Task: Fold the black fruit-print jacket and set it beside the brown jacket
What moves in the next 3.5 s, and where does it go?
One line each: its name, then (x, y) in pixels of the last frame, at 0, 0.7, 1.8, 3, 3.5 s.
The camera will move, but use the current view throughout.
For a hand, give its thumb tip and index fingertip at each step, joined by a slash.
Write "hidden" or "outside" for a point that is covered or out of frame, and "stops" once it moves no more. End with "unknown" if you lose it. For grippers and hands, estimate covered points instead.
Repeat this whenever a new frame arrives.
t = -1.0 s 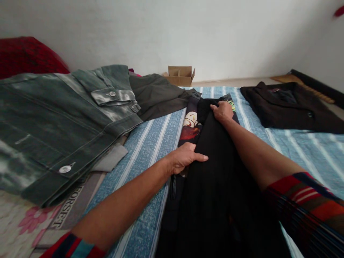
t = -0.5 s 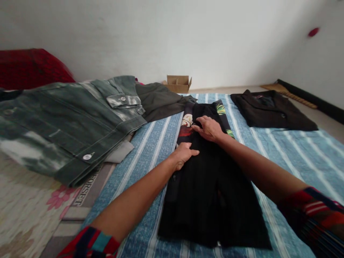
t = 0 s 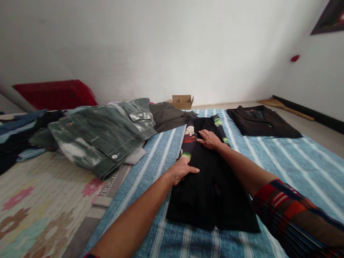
black fruit-print jacket: (210, 176) (207, 175) (208, 166) (211, 163) (211, 160)
left hand: (202, 174)/(202, 165) (199, 183)/(197, 175) (192, 185)/(190, 161) (215, 143)/(212, 137) (217, 139)/(209, 130)
right hand: (197, 140)/(198, 133) (196, 140)/(198, 133) (189, 179)/(191, 161) (187, 203)/(186, 183) (190, 187)/(188, 182)

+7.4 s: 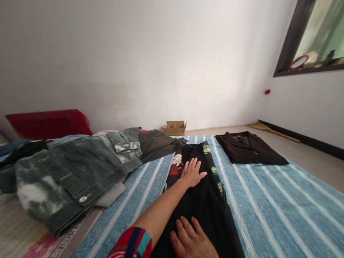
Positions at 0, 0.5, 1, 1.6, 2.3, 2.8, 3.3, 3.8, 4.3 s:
black fruit-print jacket: (196, 197) (199, 208) (195, 217) (196, 215) (196, 211) (194, 207) (193, 198) (193, 190) (193, 187)
left hand: (206, 173)/(200, 162) (196, 200)/(193, 185) (187, 218)/(190, 201) outside outside/(187, 255) outside/(186, 246) (170, 240)/(185, 235) (175, 224)/(182, 225) (175, 223)/(180, 226)
right hand: (172, 246)/(170, 235) outside/(172, 237) outside/(190, 249) outside outside outside/(201, 249) (216, 237)/(202, 222) (210, 224)/(199, 215) (193, 244)/(187, 210)

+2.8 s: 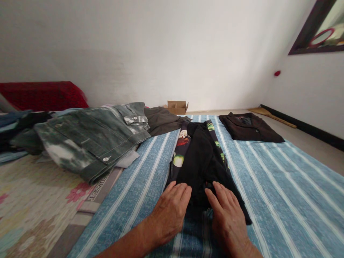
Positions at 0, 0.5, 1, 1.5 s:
black fruit-print jacket: (200, 166) (201, 159) (200, 154) (200, 151)
left hand: (181, 205)/(194, 191) (183, 185)/(194, 183) (186, 175)/(191, 177) (186, 175)/(189, 178)
right hand: (219, 206)/(206, 191) (218, 184)/(207, 175) (214, 176)/(205, 171) (200, 188)/(196, 167)

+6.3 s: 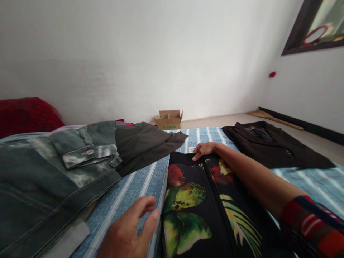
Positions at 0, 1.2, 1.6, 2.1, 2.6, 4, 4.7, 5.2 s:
left hand: (160, 212)/(159, 204) (218, 194)/(208, 172) (216, 192)/(204, 172) (211, 193)/(194, 171) (187, 171)/(175, 162) (207, 164)/(202, 157) (205, 165)/(200, 157) (207, 159)/(196, 161)
right hand: (193, 163)/(195, 163) (200, 166)/(199, 160) (200, 170)/(198, 160) (208, 183)/(204, 171) (206, 189)/(204, 171) (210, 185)/(207, 172) stops

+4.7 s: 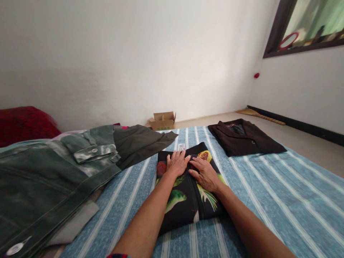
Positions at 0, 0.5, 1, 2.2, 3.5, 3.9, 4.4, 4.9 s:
black fruit-print jacket: (191, 186) (187, 189) (188, 185) (191, 174) (205, 237) (206, 244) (206, 242) (206, 239)
right hand: (189, 171)/(188, 162) (189, 171)/(188, 163) (189, 170)/(188, 162) (213, 151)/(210, 143) outside outside outside outside

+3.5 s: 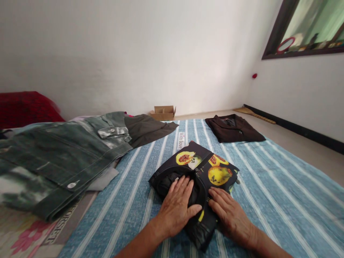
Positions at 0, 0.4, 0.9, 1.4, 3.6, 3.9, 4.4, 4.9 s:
black fruit-print jacket: (196, 186) (196, 187) (196, 186) (196, 187) (209, 168) (238, 163) (274, 173) (269, 172)
left hand: (200, 207)/(195, 183) (199, 208)/(194, 183) (190, 202)/(191, 185) (183, 193)/(178, 176) unknown
right hand: (216, 212)/(207, 205) (210, 229)/(197, 211) (198, 227)/(195, 201) (198, 226)/(194, 201) (234, 152)/(232, 152) (284, 165)/(278, 166) (308, 181)/(304, 183) (307, 179)/(304, 182)

